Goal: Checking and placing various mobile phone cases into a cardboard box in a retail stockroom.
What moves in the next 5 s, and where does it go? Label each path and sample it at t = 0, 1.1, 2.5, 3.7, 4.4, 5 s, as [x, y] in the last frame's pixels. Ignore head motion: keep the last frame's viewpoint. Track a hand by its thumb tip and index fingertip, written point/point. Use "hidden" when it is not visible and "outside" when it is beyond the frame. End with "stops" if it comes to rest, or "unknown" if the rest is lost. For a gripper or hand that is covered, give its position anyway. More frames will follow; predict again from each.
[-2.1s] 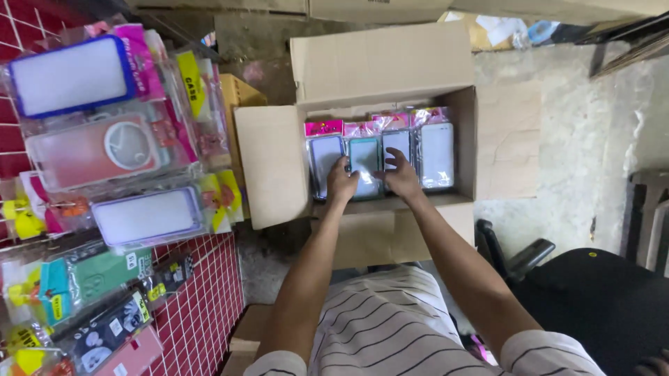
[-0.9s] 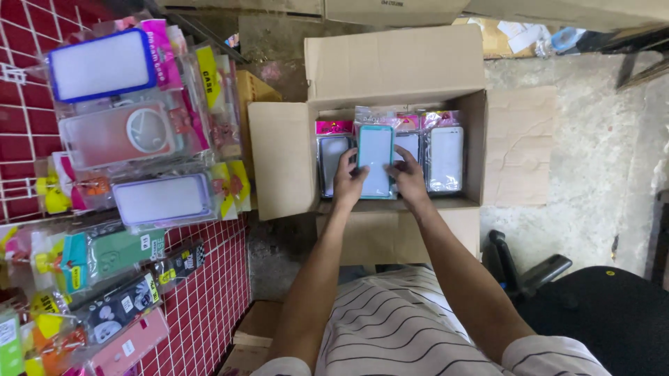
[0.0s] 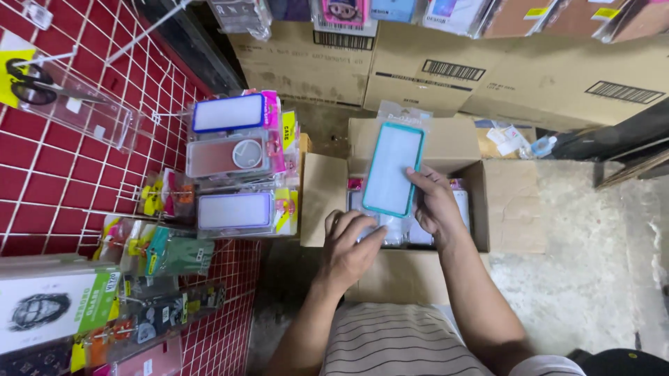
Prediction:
teal-rimmed phone case: [394, 169] [387, 148] [373, 186] [389, 160] [275, 205] [238, 214]
clear plastic sleeve: [396, 160] [393, 134] [424, 111] [398, 147] [285, 200] [247, 215]
left hand: [381, 238]/[385, 228] [366, 204]/[369, 203] [344, 224]/[344, 219] [363, 205]/[362, 194] [239, 226]/[243, 222] [204, 228]/[199, 226]
right hand: [410, 170]/[400, 165] [418, 144]/[402, 143] [434, 139]/[418, 122] [427, 151]/[414, 146] [320, 195]/[318, 186] [275, 219]/[284, 221]

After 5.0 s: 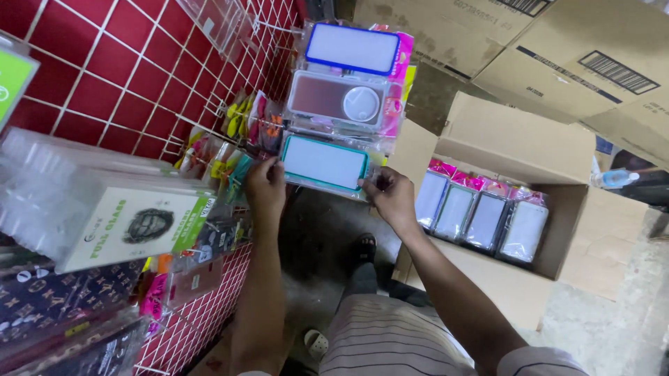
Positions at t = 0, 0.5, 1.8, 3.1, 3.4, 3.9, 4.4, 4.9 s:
teal-rimmed phone case: [324, 163] [327, 162] [345, 170] stops
clear plastic sleeve: [332, 167] [335, 166] [352, 174] stops
green-rimmed phone case: [455, 212] [455, 212] [455, 212] [450, 227] [476, 221] [554, 202] [561, 187] [566, 185]
plastic sleeve with pink PRO CAM header: [458, 204] [458, 204] [458, 204] [451, 220] [478, 213] [557, 192] [567, 175] [580, 173]
left hand: [280, 163]/[275, 159] [284, 161]/[280, 158] [475, 207]/[473, 191] [449, 222]/[444, 216] [469, 214]/[468, 209] [547, 259]/[556, 239] [528, 266]/[545, 261] [501, 228]/[499, 215]
right hand: [361, 182]/[369, 187] [362, 179]/[377, 171] [500, 220]/[521, 206] [461, 230]/[467, 222] [493, 229]/[488, 222] [552, 217]/[547, 204] [586, 204]/[574, 193] [581, 217]/[573, 202]

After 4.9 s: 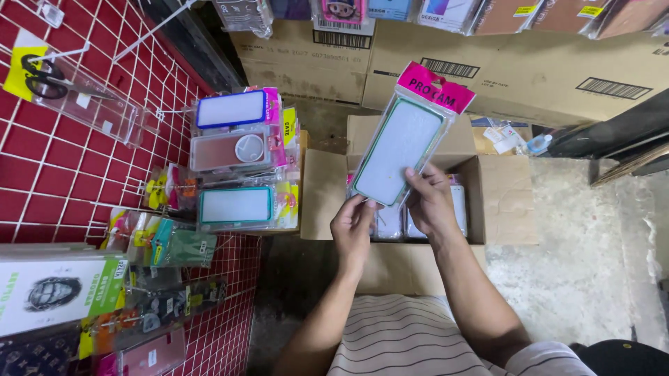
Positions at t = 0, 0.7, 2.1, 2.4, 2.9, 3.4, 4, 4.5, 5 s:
green-rimmed phone case: [398, 151] [401, 166] [395, 189] [354, 221] [410, 174] [428, 163] [415, 161] [337, 180] [253, 209]
plastic sleeve with pink PRO CAM header: [406, 139] [409, 154] [437, 147] [449, 141] [440, 153] [440, 152] [423, 155] [346, 176] [262, 208]
left hand: [371, 203]/[370, 194] [377, 212]/[376, 211] [366, 217]/[365, 214] [329, 242]/[329, 237] [377, 203]/[378, 200] [396, 196]/[389, 191] [379, 201]/[370, 182] [309, 209]/[301, 199] [221, 225]/[214, 221]
right hand: [410, 170]/[403, 161] [442, 144]/[431, 144] [458, 130]/[445, 124] [476, 129]/[465, 117] [477, 143]/[446, 132] [457, 151]/[447, 141] [446, 152]/[433, 142] [375, 173]/[375, 160] [288, 210]/[293, 205]

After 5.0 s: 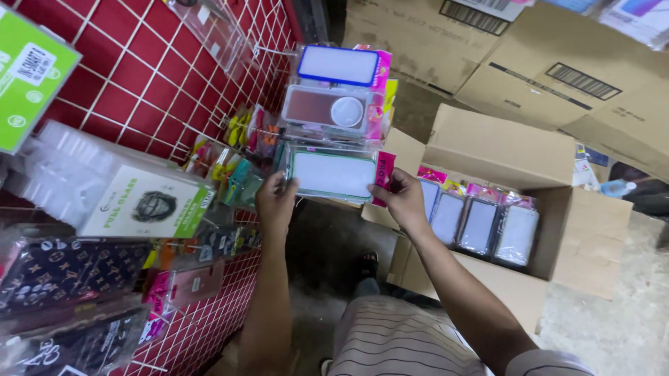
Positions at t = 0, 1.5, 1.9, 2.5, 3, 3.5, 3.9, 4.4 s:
green-rimmed phone case: [332, 174] [347, 174] stops
plastic sleeve with pink PRO CAM header: [341, 175] [355, 176] stops
white phone case: [516, 235] [516, 235] [516, 235] [529, 247] [527, 245] [580, 220] [577, 209] [560, 188]
clear plastic sleeve with pink logo: [517, 228] [517, 228] [517, 228] [526, 241] [523, 238] [575, 213] [573, 200] [559, 180]
left hand: [295, 180]/[288, 173] [447, 196]/[448, 175] [516, 229]/[510, 206] [512, 257]/[505, 245] [518, 244]/[516, 240] [564, 246]/[567, 231] [560, 245]/[567, 229] [534, 248]/[545, 243]
right hand: [370, 187]/[376, 184] [478, 211]/[510, 189] [543, 244]/[576, 230] [537, 262]/[558, 248] [547, 254]/[540, 249] [576, 230]/[569, 220] [573, 219]/[567, 208] [571, 197]/[562, 188]

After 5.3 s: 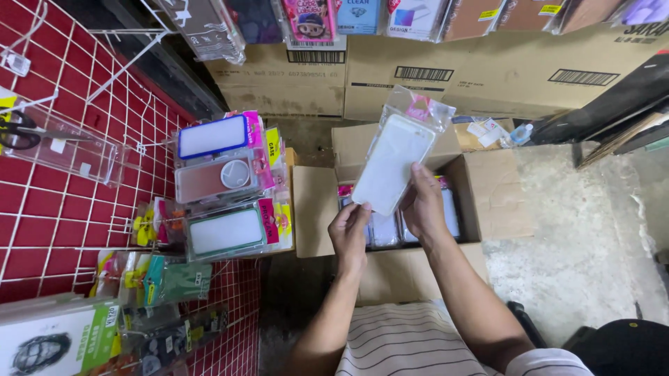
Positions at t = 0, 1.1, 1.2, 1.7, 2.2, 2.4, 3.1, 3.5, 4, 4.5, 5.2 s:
white phone case: [394, 164] [376, 177] [372, 179] [372, 180] [364, 200] [357, 208] [349, 211] [383, 181] [395, 174] [359, 183] [231, 229]
clear plastic sleeve with pink logo: [400, 153] [384, 162] [384, 162] [391, 158] [402, 150] [408, 144] [428, 141] [408, 153] [405, 160] [372, 175] [241, 227]
left hand: [366, 207]/[364, 202] [349, 218]/[346, 212] [343, 217]/[338, 209] [343, 216]/[340, 210] [336, 227]/[336, 223] [333, 237]/[332, 235] [319, 240]/[318, 233] [354, 212]/[354, 208] [362, 210]/[330, 191] [331, 215]/[329, 213] [199, 248]/[192, 246]
right hand: [416, 165]/[400, 161] [415, 137]/[408, 142] [411, 144]/[406, 144] [419, 143]/[411, 143] [429, 143]/[413, 140] [421, 147]/[404, 144] [425, 149]/[415, 136] [442, 161]/[401, 150] [419, 161]/[402, 156] [402, 167]/[399, 146] [272, 225]/[273, 209]

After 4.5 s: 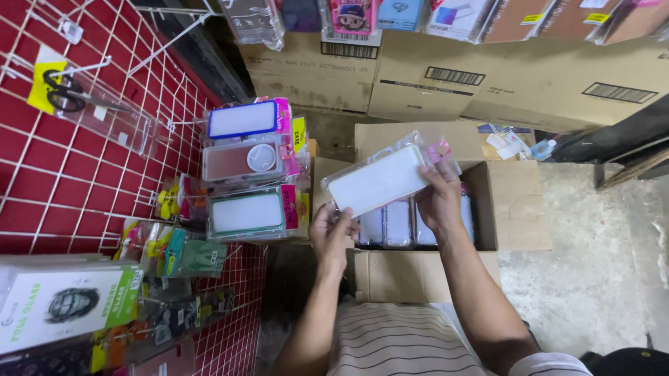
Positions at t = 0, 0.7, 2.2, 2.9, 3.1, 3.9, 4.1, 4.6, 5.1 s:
white phone case: [378, 181] [246, 214] [255, 218] stops
clear plastic sleeve with pink logo: [392, 174] [257, 212] [263, 218] stops
black-rimmed phone case in sleeve: [426, 225] [426, 225] [426, 225] [426, 225] [437, 228] [437, 219] [445, 208] [453, 174] [442, 163]
left hand: [348, 210]/[346, 207] [215, 228]/[208, 227] [325, 206]/[315, 189] [434, 230]/[420, 214] [433, 233]/[419, 218] [429, 214]/[426, 216] [436, 200]/[423, 186] [457, 227]/[462, 214] [431, 231]/[432, 219]
right hand: [424, 168]/[423, 147] [289, 213]/[291, 198] [373, 206]/[383, 182] [457, 231]/[464, 213] [454, 235]/[460, 218] [454, 223]/[449, 219] [456, 216]/[449, 209] [461, 182]/[452, 174] [467, 167]/[451, 164]

